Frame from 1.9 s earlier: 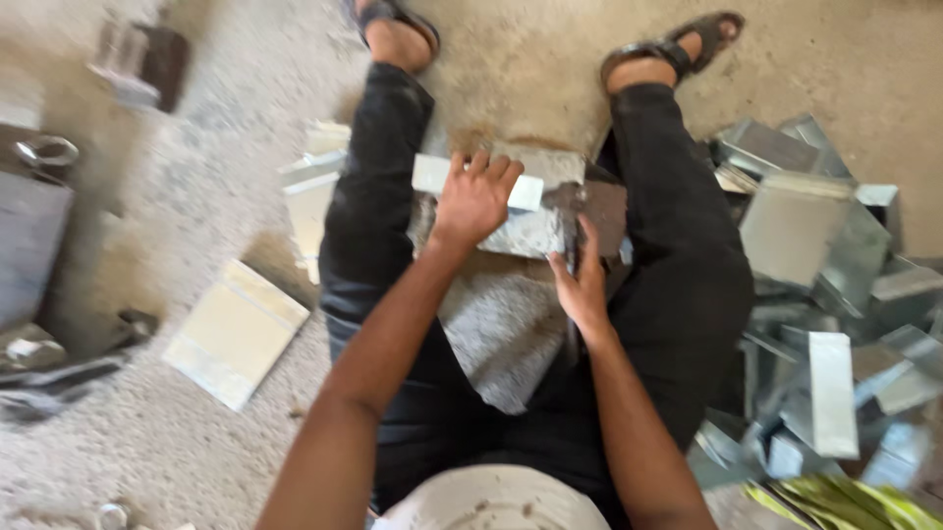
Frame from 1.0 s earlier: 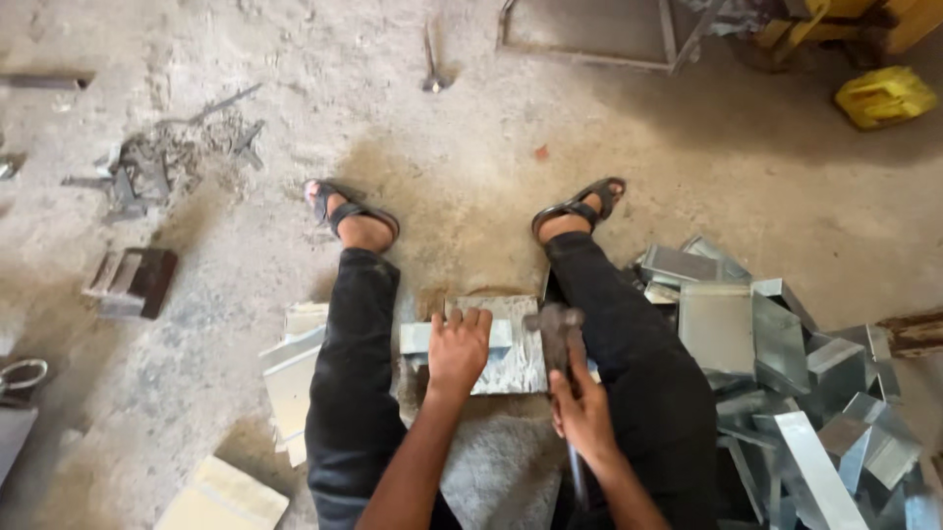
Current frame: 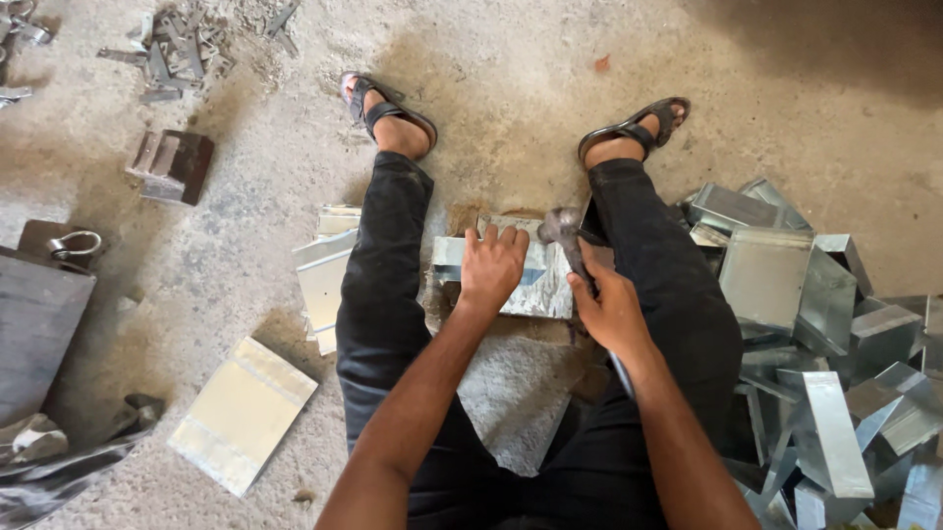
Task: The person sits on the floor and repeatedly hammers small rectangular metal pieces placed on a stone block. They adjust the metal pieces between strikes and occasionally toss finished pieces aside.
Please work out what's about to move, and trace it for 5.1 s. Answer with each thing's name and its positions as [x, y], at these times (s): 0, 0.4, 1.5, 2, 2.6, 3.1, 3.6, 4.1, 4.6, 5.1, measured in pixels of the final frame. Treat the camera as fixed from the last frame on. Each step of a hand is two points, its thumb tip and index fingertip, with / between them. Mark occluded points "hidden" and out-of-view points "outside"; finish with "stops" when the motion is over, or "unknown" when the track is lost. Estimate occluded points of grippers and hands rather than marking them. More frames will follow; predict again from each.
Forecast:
ball-peen hammer: [585, 280] [592, 318] [529, 262] [609, 261] [592, 277] [604, 249] [513, 267] [560, 256] [576, 340] [584, 329]
folded sheet-metal box: [489, 258] [480, 262] [527, 229] [478, 263] [482, 268] [537, 227] [539, 224] [532, 226] [511, 253] [493, 241]
left hand: [516, 248]/[515, 247] [495, 246]/[503, 231] [500, 246]/[493, 224] [505, 237]/[505, 238] [503, 242]/[502, 242] [504, 250]/[499, 225] [510, 248]/[501, 222] [505, 247]/[498, 222] [480, 237]/[494, 203] [524, 282]/[512, 269]
right hand: [571, 277]/[580, 238] [574, 306]/[588, 275] [511, 263]/[511, 224] [601, 266]/[621, 229] [576, 273]/[582, 243] [592, 267]/[619, 216] [502, 260]/[501, 222] [546, 248]/[552, 210] [564, 327]/[573, 303] [572, 324]/[584, 299]

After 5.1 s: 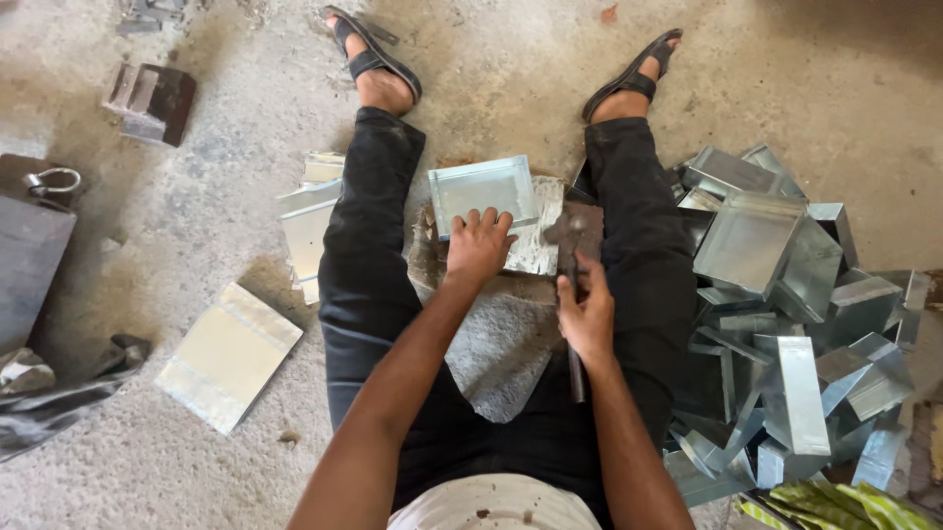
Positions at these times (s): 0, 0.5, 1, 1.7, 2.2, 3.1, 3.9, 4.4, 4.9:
ball-peen hammer: [570, 287] [569, 287] [592, 265] [619, 271] [550, 243] [553, 295] [565, 298] [566, 279] [574, 298]
folded sheet-metal box: [483, 196] [484, 199] [492, 216] [556, 181] [554, 176] [471, 245] [488, 227] [467, 241] [493, 216]
left hand: [513, 239]/[502, 225] [521, 205]/[502, 210] [527, 183]/[505, 205] [504, 184]/[512, 207] [503, 182]/[511, 205] [526, 255]/[522, 190] [518, 233]/[522, 226] [500, 217]/[508, 206] [510, 210]/[530, 187]
right hand: [559, 282]/[573, 257] [561, 274]/[574, 253] [585, 264]/[605, 233] [603, 291]/[630, 264] [546, 247]/[547, 208] [544, 284]/[561, 259] [555, 291]/[570, 268] [553, 282]/[569, 256] [562, 293]/[576, 269]

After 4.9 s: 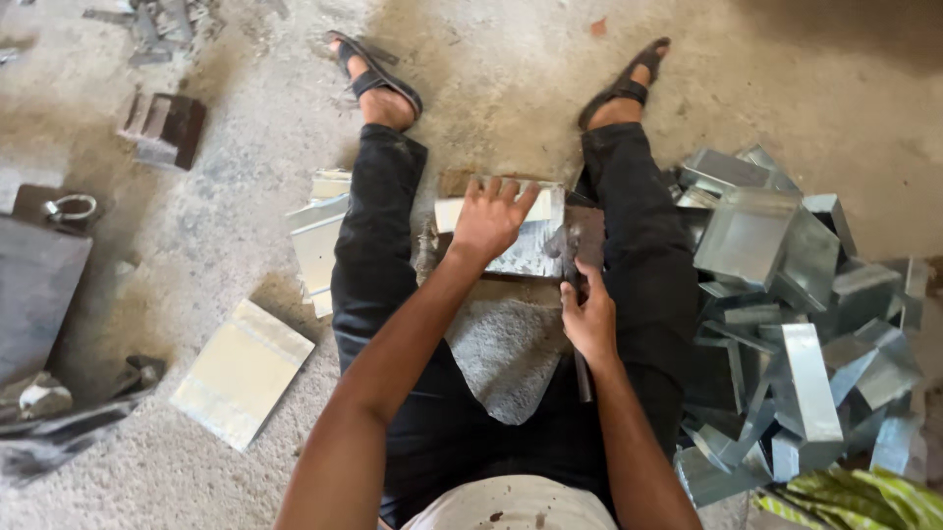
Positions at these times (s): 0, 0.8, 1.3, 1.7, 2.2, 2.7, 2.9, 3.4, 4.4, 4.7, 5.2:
ball-peen hammer: [575, 291] [598, 249] [578, 277] [564, 288] [519, 213] [519, 213] [517, 213] [593, 236] [581, 291] [580, 275] [646, 280]
folded sheet-metal box: [494, 215] [490, 227] [495, 225] [526, 191] [530, 185] [529, 185] [527, 185] [500, 196] [493, 231] [492, 229] [544, 176]
left hand: [509, 209]/[528, 186] [517, 219]/[518, 210] [521, 211]/[522, 202] [492, 210]/[490, 187] [501, 202]/[493, 177] [497, 201]/[490, 179] [496, 203]/[486, 178] [469, 187]/[459, 160] [515, 194]/[499, 205] [522, 194]/[506, 209] [497, 180]/[505, 203]
right hand: [563, 287]/[576, 263] [586, 246]/[599, 211] [573, 258]/[584, 239] [554, 294]/[565, 250] [504, 218]/[509, 173] [508, 215]/[508, 172] [505, 215]/[505, 176] [579, 230]/[591, 196] [571, 287]/[587, 257] [566, 270]/[584, 236] [636, 309]/[668, 274]

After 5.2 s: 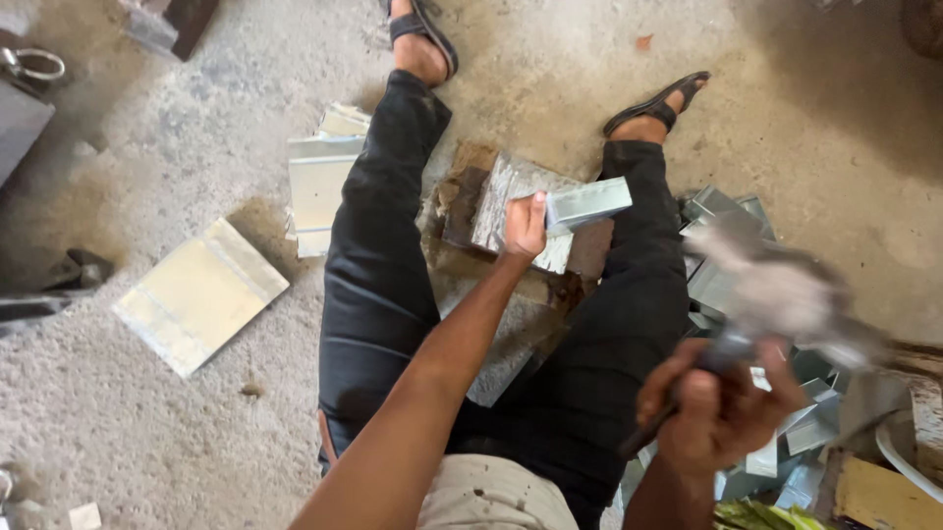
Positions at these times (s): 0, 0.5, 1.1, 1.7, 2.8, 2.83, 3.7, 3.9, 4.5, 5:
ball-peen hammer: [725, 353] [623, 270] [591, 317] [577, 315] [585, 329] [585, 324] [570, 238] [605, 238] [660, 277] [583, 269]
folded sheet-metal box: [588, 205] [584, 202] [512, 226] [525, 241] [565, 217] [563, 218] [569, 212] [568, 219] [523, 234] [510, 235]
left hand: [542, 196]/[539, 220] [542, 198]/[541, 221] [555, 242]/[545, 243] [496, 222]/[499, 210] [527, 231]/[526, 202] [527, 231]/[527, 203] [533, 229]/[529, 209] [531, 229]/[529, 210] [556, 216]/[557, 212] [539, 215]/[540, 212]
right hand: [705, 378]/[755, 355] [605, 298]/[630, 256] [586, 305]/[603, 285] [577, 307]/[588, 292] [572, 338]/[600, 302] [579, 335]/[607, 298] [563, 257]/[572, 211] [588, 253]/[609, 211] [646, 277]/[676, 243] [577, 263]/[588, 232]

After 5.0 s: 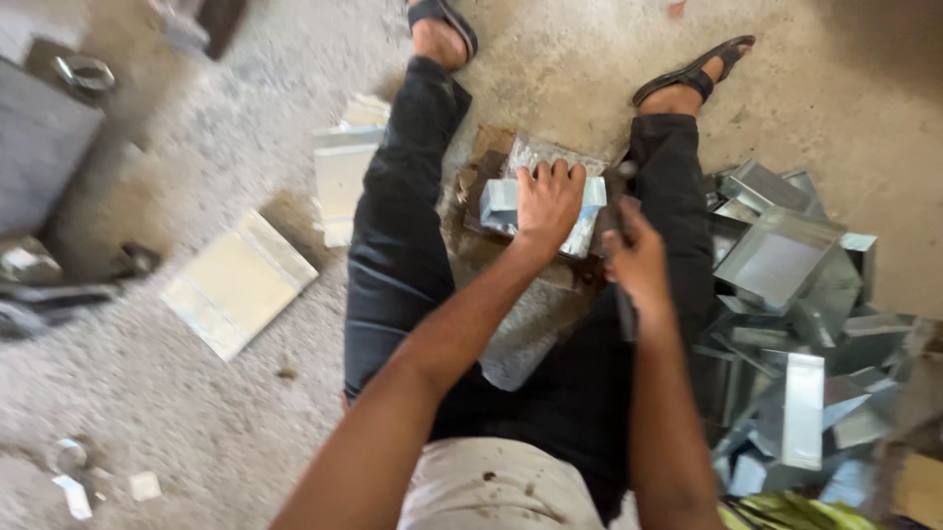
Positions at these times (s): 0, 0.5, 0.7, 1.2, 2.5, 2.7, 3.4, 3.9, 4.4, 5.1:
ball-peen hammer: [619, 236] [598, 267] [601, 260] [610, 260] [645, 239] [646, 247] [691, 229] [654, 208] [654, 214] [610, 249]
folded sheet-metal box: [541, 202] [536, 201] [534, 189] [528, 191] [537, 231] [542, 235] [527, 227] [529, 226] [530, 221] [524, 205]
left hand: [571, 180]/[572, 177] [547, 196]/[561, 172] [509, 192]/[522, 167] [524, 200]/[490, 189] [532, 205]/[537, 164] [535, 211]/[537, 168] [525, 208]/[519, 154] [528, 206]/[518, 152] [523, 200]/[516, 159] [518, 195]/[490, 170]
right hand: [612, 229]/[625, 196] [589, 262]/[609, 232] [593, 260]/[614, 230] [604, 257]/[627, 231] [634, 235]/[662, 209] [633, 242]/[661, 211] [675, 241]/[715, 211] [646, 222]/[654, 183] [645, 226]/[663, 192] [603, 246]/[617, 231]

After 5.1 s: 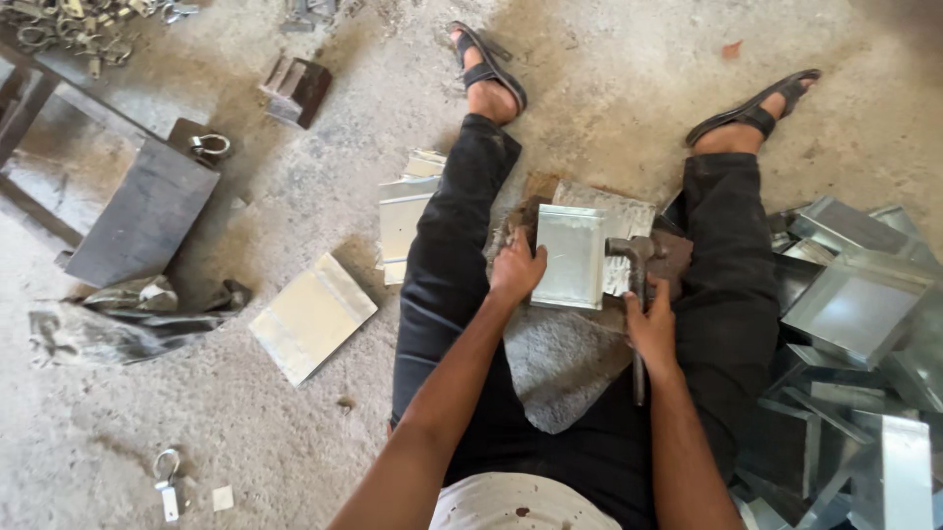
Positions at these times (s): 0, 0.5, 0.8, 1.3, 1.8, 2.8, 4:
ball-peen hammer: [639, 297] [640, 288] [634, 288] [637, 293] [637, 294] [676, 320] [667, 296]
folded sheet-metal box: [567, 256] [569, 242] [549, 246] [549, 245] [467, 160] [389, 51] [389, 51]
folded sheet-metal box: [859, 305] [859, 305] [859, 305] [859, 305] [859, 305] [859, 305] [565, 284]
left hand: [545, 246]/[518, 224] [540, 253]/[509, 238] [539, 252]/[516, 238] [534, 258]/[517, 246] [451, 189]/[455, 193] [571, 279]/[574, 267] [541, 273]/[536, 246]
right hand: [628, 294]/[644, 279] [623, 287]/[643, 270] [618, 289]/[642, 268] [623, 293]/[649, 273] [622, 299]/[645, 277] [827, 331]/[836, 336] [661, 307]/[697, 280]

